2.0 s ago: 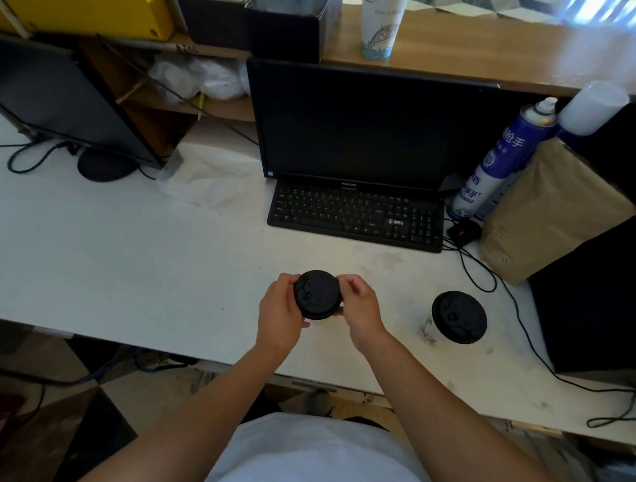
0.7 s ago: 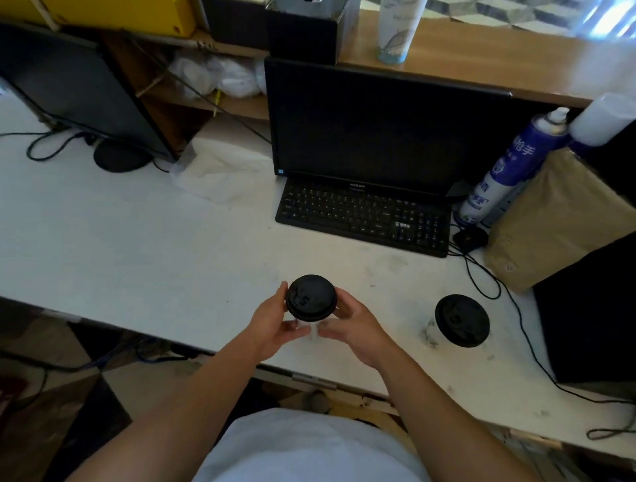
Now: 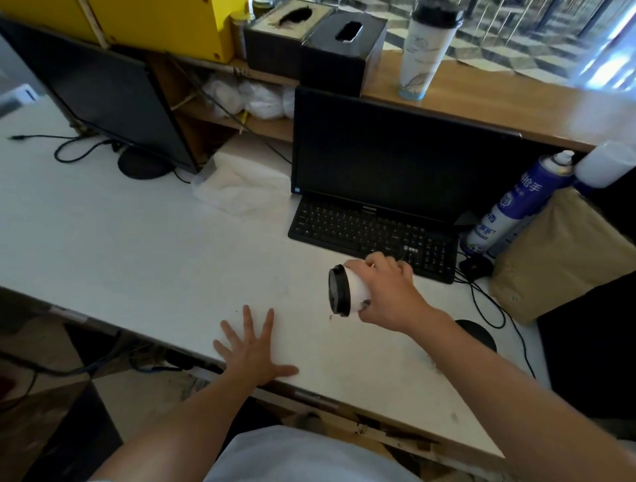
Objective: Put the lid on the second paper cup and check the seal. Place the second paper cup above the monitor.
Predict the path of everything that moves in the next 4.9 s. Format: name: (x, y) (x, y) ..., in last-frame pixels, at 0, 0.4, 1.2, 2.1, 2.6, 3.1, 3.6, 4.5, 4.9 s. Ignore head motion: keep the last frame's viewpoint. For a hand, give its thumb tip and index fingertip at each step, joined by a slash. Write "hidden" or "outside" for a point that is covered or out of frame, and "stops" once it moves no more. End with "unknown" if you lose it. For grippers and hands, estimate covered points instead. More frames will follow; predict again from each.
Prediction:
white paper cup with black lid: (358, 290) (371, 254) (368, 267) (351, 290) (388, 218) (457, 88) (491, 50) (484, 62) (482, 66)
left hand: (298, 368)/(267, 308) (298, 367)/(266, 311) (298, 369)/(267, 310) (325, 328)/(324, 283) (395, 243)/(392, 196) (470, 109)/(462, 64) (499, 66)/(485, 38) (482, 88)/(459, 57) (509, 118)/(500, 98)
right hand: (359, 312)/(345, 264) (368, 273)/(348, 238) (362, 289)/(345, 242) (347, 312)/(354, 265) (382, 241)/(397, 195) (461, 104)/(471, 74) (492, 59)/(502, 41) (480, 76)/(493, 68) (522, 111)/(527, 98)

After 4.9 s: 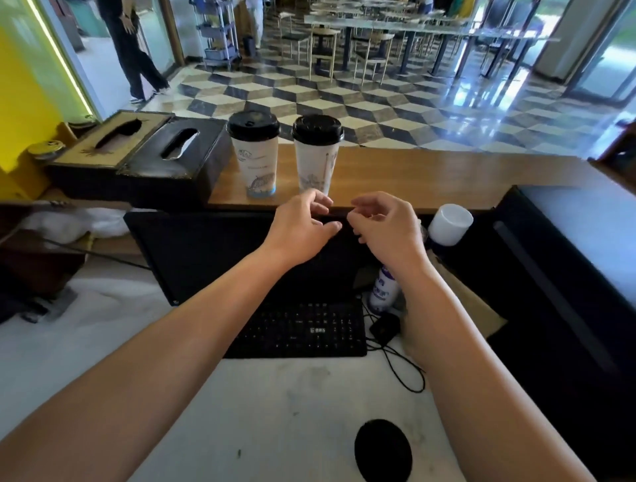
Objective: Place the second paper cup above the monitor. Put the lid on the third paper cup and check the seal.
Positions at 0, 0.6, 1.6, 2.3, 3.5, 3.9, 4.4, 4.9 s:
white paper cup with black lid: (383, 453) (383, 453) (237, 437) (231, 449) (197, 445) (189, 464) outside (219, 455)
left hand: (341, 223)/(330, 202) (363, 413)/(375, 374) (251, 478)/(225, 414) outside/(226, 428) outside/(196, 424) outside/(173, 454) outside outside/(205, 451)
right hand: (350, 215)/(350, 202) (418, 422)/(408, 395) (258, 465)/(243, 433) (233, 416)/(248, 420) (183, 415)/(195, 407) (184, 424)/(203, 420) outside/(165, 458) (215, 420)/(236, 412)

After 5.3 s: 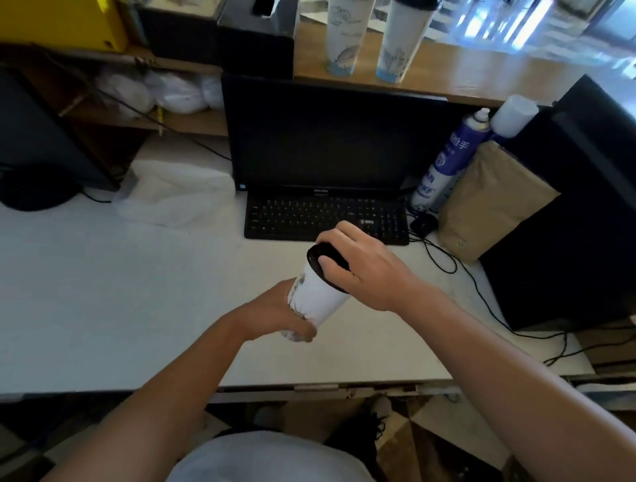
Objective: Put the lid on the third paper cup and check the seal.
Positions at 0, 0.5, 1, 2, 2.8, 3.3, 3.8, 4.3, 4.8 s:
white paper cup with black lid: (316, 292) (307, 278) (305, 284) (294, 302) (293, 296) stops
left hand: (317, 335)/(325, 305) (307, 308)/(309, 263) (281, 295)/(297, 265) (271, 280)/(287, 281) (266, 290)/(276, 285) (263, 284)/(278, 283) (263, 283)/(279, 280) (262, 282)/(278, 283) (269, 287)/(284, 273)
right hand: (321, 254)/(318, 246) (299, 276)/(317, 244) (325, 277)/(319, 269) (317, 289)/(310, 297) (316, 284)/(310, 296) (313, 283)/(307, 296) (312, 283)/(307, 295) (313, 283)/(307, 295) (316, 287)/(308, 295)

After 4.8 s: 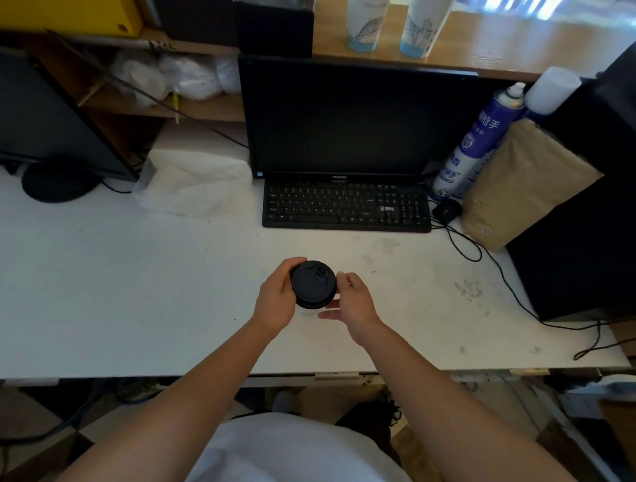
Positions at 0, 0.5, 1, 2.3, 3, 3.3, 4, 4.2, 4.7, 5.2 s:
white paper cup with black lid: (313, 286) (311, 291) (301, 286) (356, 239) (347, 243) (333, 264) (340, 264) (355, 255) (418, 193) (527, 43)
left hand: (291, 276)/(306, 262) (285, 271)/(287, 282) (276, 272)/(291, 277) (284, 354)/(244, 302) (285, 354)/(245, 302) (284, 352)/(245, 301) (340, 295)/(325, 248) (361, 280)/(344, 236) (423, 219)/(414, 175) (539, 64)/(520, 17)
right hand: (338, 276)/(330, 284) (338, 283)/(327, 285) (325, 293)/(316, 274) (349, 256)/(331, 235) (346, 272)/(337, 219) (325, 289)/(340, 243) (327, 282)/(353, 244) (336, 271)/(368, 235) (410, 209)/(434, 172) (527, 52)/(553, 9)

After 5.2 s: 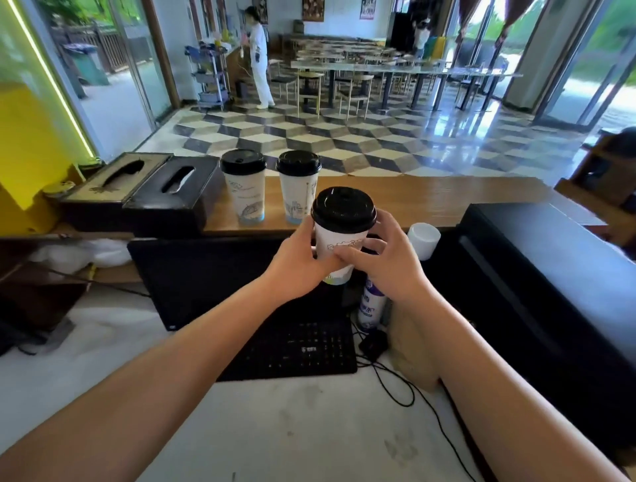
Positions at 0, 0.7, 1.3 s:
white paper cup with black lid: (341, 236) (353, 182) (354, 186)
left hand: (351, 253)/(335, 214) (352, 191)/(344, 183) (353, 200)/(342, 195)
right hand: (334, 247)/(359, 208) (347, 191)/(361, 167) (350, 203)/(364, 193)

